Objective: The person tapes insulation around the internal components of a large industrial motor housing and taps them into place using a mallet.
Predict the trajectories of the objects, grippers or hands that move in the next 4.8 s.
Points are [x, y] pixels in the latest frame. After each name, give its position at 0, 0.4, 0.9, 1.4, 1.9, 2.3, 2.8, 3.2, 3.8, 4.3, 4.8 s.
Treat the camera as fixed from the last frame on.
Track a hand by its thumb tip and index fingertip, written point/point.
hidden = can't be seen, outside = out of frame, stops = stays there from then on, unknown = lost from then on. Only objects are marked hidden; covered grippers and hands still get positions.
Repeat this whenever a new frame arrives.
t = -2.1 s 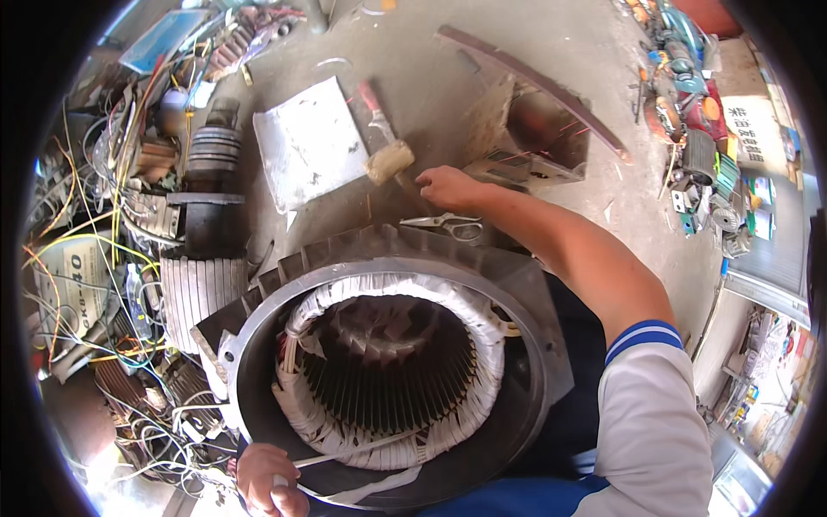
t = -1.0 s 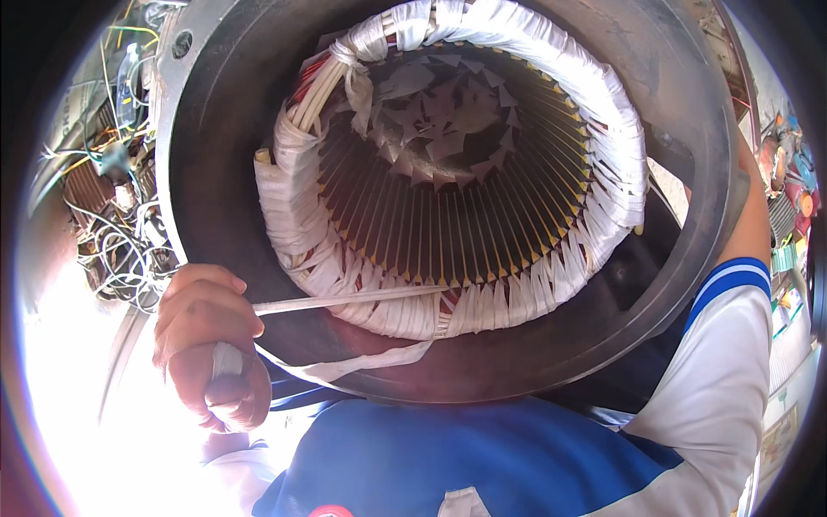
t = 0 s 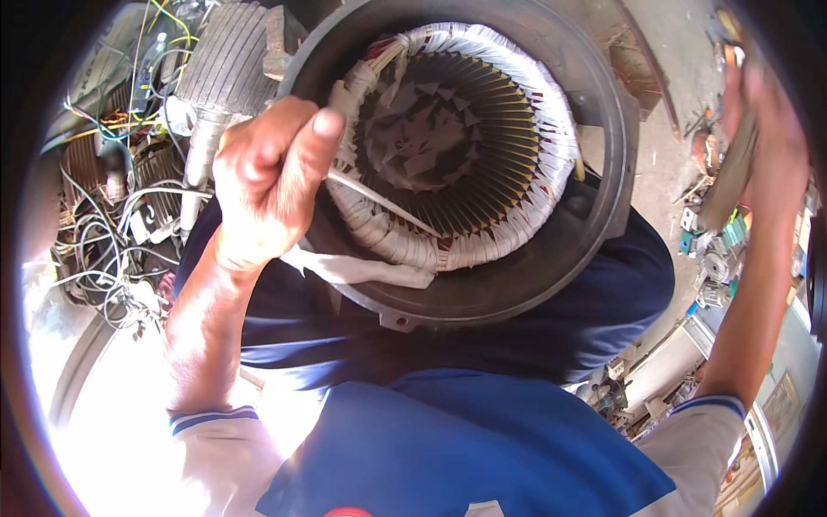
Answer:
wooden-handled mallet: [734, 168] [479, 211] [518, 209] [643, 510] [550, 387] [605, 328] [646, 155] [633, 139] [642, 157] stops
white insulation tape: [368, 194] [358, 307] [340, 320] [336, 339] [330, 340] [341, 305] [307, 282] [306, 300] [488, 202] [492, 246] [423, 312]
left hand: [326, 110]/[319, 149] [337, 367]/[317, 360] [329, 365]/[300, 359] [258, 303]/[280, 323] [239, 294]/[272, 312] [235, 251]/[263, 284] [245, 223]/[265, 265] [301, 241]/[293, 268] [507, 232]/[471, 208] [523, 288]/[488, 249] [462, 486]/[444, 496]
right hand: [734, 62]/[721, 43] [501, 256]/[504, 195] [528, 295]/[546, 214] [582, 409]/[610, 407] [487, 326]/[507, 325] [530, 286]/[547, 288] [630, 181]/[651, 176] [616, 160]/[641, 150] [514, 226]/[524, 193] [440, 217]/[434, 200] [454, 251]/[449, 235]

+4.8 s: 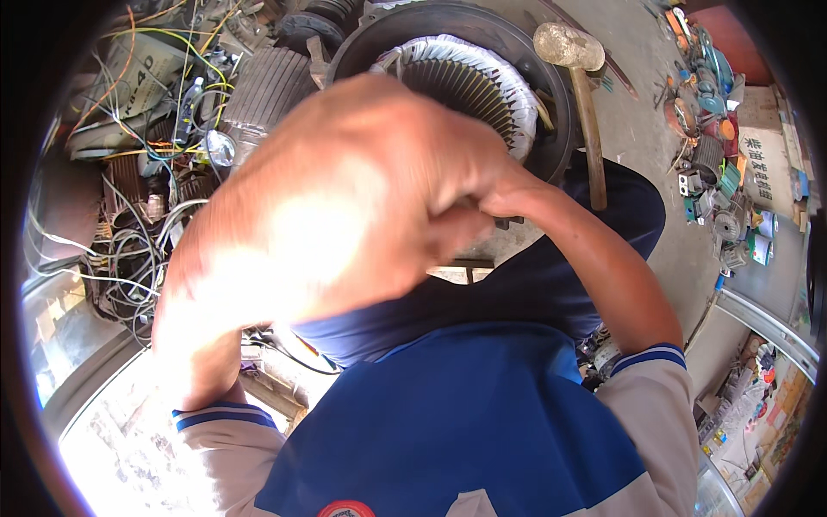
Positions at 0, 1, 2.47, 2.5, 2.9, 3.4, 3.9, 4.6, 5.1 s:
wooden-handled mallet: [580, 85] [580, 85] [580, 85] [580, 85] [580, 85] [580, 85] [580, 85] [589, 86] [481, 152]
white insulation tape: [429, 165] [419, 285] [433, 211] [434, 208] [332, 40] [341, 112] [405, 129] [352, 157] [362, 148]
left hand: [476, 223]/[455, 208] [413, 132]/[443, 97] [455, 153]/[455, 157] [458, 145]/[460, 149] unknown
right hand: [461, 193]/[455, 185] [471, 198]/[478, 206] [445, 247]/[464, 227] [444, 248]/[464, 228] [449, 241]/[454, 213] [452, 241]/[465, 218] [455, 241]/[464, 214] [576, 105]/[600, 90] [498, 184]/[494, 152]

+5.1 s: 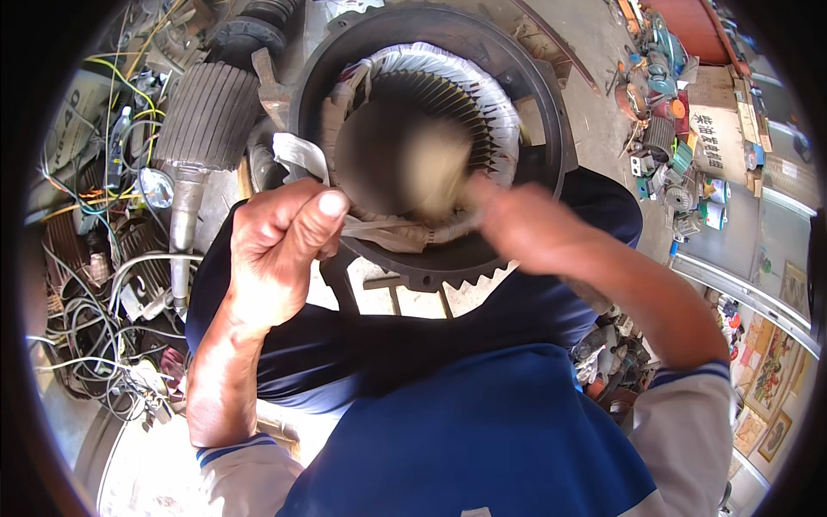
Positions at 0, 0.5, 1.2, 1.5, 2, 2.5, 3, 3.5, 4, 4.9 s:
wooden-handled mallet: [465, 185] [441, 176] [496, 152] [558, 90] [563, 99] stops
white insulation tape: [362, 229] [347, 225] [356, 215] [379, 206] [471, 171] [443, 157] [449, 170] [347, 231] [455, 301] [423, 281]
left hand: [332, 191]/[332, 245] [328, 229]/[308, 266] [320, 160]/[305, 213] [341, 138]/[328, 192] [473, 140]/[460, 136] [484, 128]/[460, 117] [475, 218]/[476, 210] [606, 423]/[624, 416] [479, 205]/[432, 169] [397, 226]/[388, 228]
right hand: [487, 219]/[476, 180] [462, 205]/[453, 169] [512, 195]/[506, 142] [556, 137]/[567, 89] [551, 135]/[579, 99] [422, 182]/[425, 173] [413, 211]/[418, 196] [448, 226]/[440, 231] [428, 232]/[417, 231] [445, 265]/[438, 253]

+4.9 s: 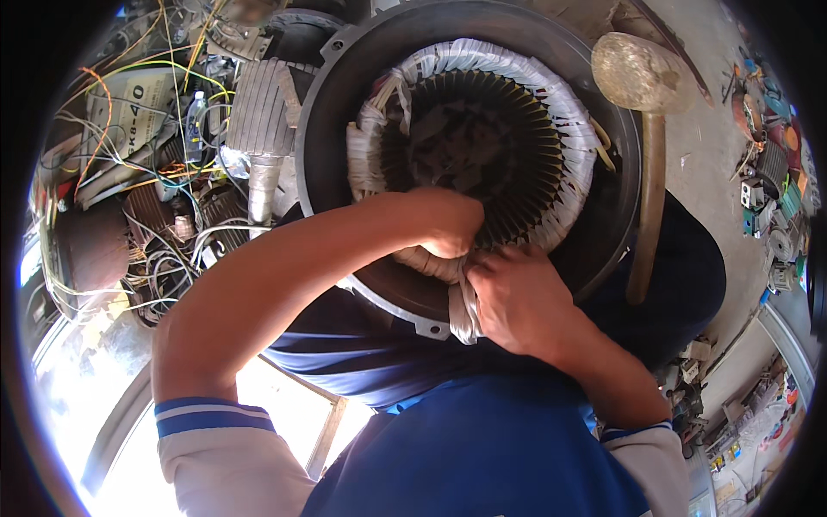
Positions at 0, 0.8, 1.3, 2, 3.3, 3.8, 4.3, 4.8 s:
wooden-handled mallet: [653, 129] [653, 129] [653, 129] [653, 129] [653, 129] [653, 129] [684, 125] [538, 417]
white insulation tape: [463, 304] [454, 309] [458, 304] [429, 202] [422, 159] [361, 201] [334, 210] [309, 232]
left hand: [453, 238]/[444, 238] [453, 252]/[444, 247] [445, 243]/[436, 237] [408, 110]/[410, 113] [353, 95]/[358, 76] [292, 83]/[299, 120] [244, 107]/[265, 138] [221, 130]/[251, 163]
right hand: [484, 297]/[481, 281] [476, 303]/[479, 284] [475, 299]/[478, 282] [488, 275]/[485, 263] [493, 266]/[493, 261] [514, 246]/[492, 212] [657, 149]/[670, 139] [485, 337]/[499, 345]

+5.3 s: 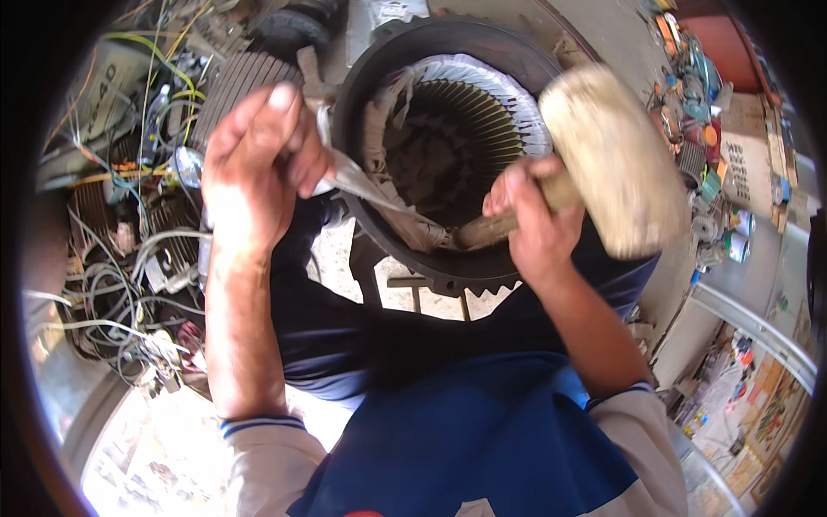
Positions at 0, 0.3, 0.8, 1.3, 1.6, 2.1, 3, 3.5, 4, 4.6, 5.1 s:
wooden-handled mallet: [571, 187] [526, 121] [497, 192] [591, 117] [594, 121] stops
white insulation tape: [355, 181] [370, 206] [369, 198] [382, 133] [447, 111] [454, 101] [444, 261] [439, 291] [445, 297] [443, 290] [436, 277]
left hand: [278, 87]/[286, 146] [273, 192]/[285, 225] [280, 142]/[284, 191] [331, 53]/[312, 96] [437, 48]/[415, 62] [508, 61]/[489, 55] [423, 381]/[402, 363] [436, 209]/[423, 206] [439, 240]/[430, 239] [441, 207]/[439, 198] [465, 140]/[456, 150]
right hand: [509, 170]/[525, 180] [518, 138]/[523, 115] [501, 212]/[501, 202] [587, 146]/[604, 114] [583, 142]/[604, 117] [462, 213]/[454, 181] [456, 217]/[459, 213] [457, 241]/[460, 242] [459, 247]/[461, 246] [446, 241]/[447, 244] [467, 252]/[443, 244]

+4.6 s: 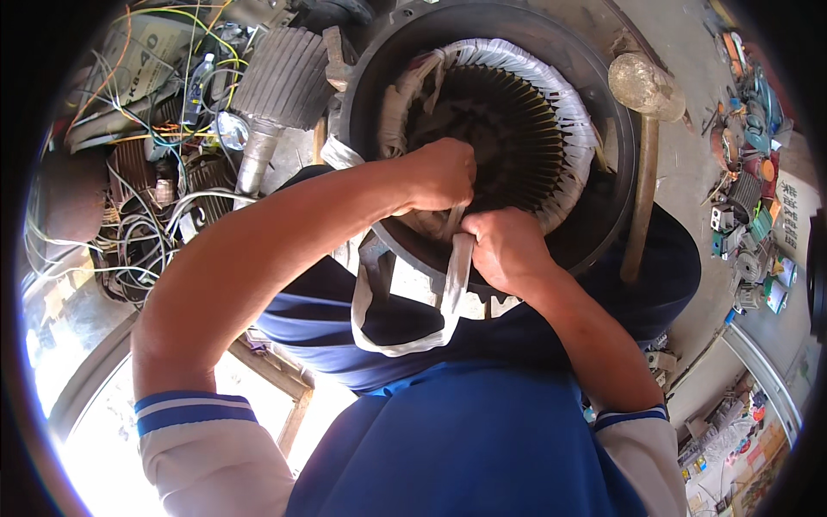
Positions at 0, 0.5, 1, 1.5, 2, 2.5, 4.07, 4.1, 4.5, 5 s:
wooden-handled mallet: [649, 129] [649, 129] [649, 129] [649, 129] [649, 129] [655, 128] [505, 214] [499, 220] [637, 129] [636, 129]
white insulation tape: [454, 287] [452, 271] [272, 78] [342, 143] [450, 197] [404, 221] [386, 239] [386, 238] [377, 219] [487, 224]
left hand: [462, 200]/[463, 190] [498, 132]/[490, 141] unknown
right hand: [465, 236]/[467, 239] [488, 250]/[466, 237] [470, 243]/[471, 246] [471, 261]/[472, 260] [515, 215]/[509, 178] [650, 161]/[674, 130] [515, 256]/[517, 208] [511, 257]/[512, 208] [626, 182]/[663, 136] [632, 167]/[661, 136]

